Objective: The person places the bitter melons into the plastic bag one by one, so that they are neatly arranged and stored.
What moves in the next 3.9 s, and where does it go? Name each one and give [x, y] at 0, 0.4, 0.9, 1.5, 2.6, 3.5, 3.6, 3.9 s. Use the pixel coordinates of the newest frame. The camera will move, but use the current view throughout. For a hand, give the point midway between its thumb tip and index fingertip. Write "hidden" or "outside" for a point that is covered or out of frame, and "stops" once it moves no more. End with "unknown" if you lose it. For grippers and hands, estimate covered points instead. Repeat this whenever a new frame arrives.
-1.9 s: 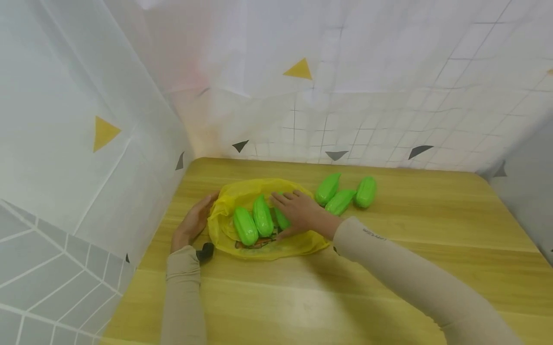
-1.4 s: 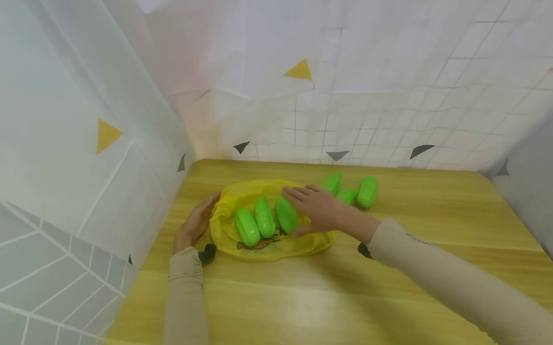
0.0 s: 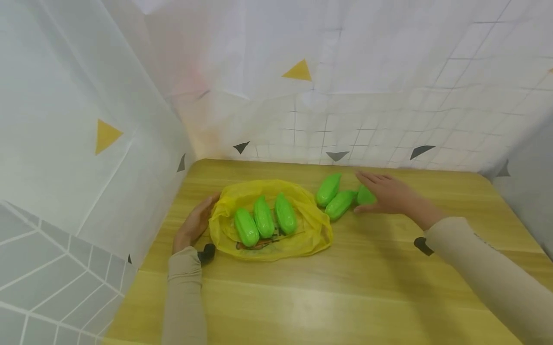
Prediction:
green bitter melon: [365, 196] [365, 194] [364, 194] [366, 194] [362, 192] [356, 189] stops

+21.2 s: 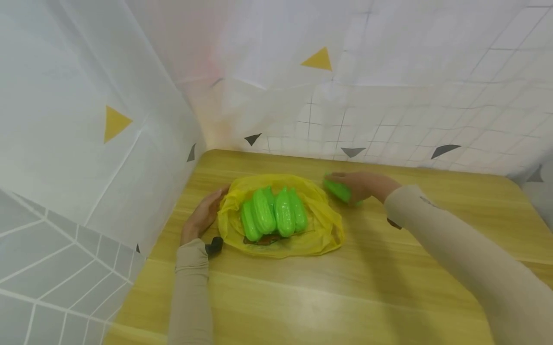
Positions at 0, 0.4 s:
green bitter melon: [338, 190] [345, 203]
right hand: [344, 190] [349, 202]

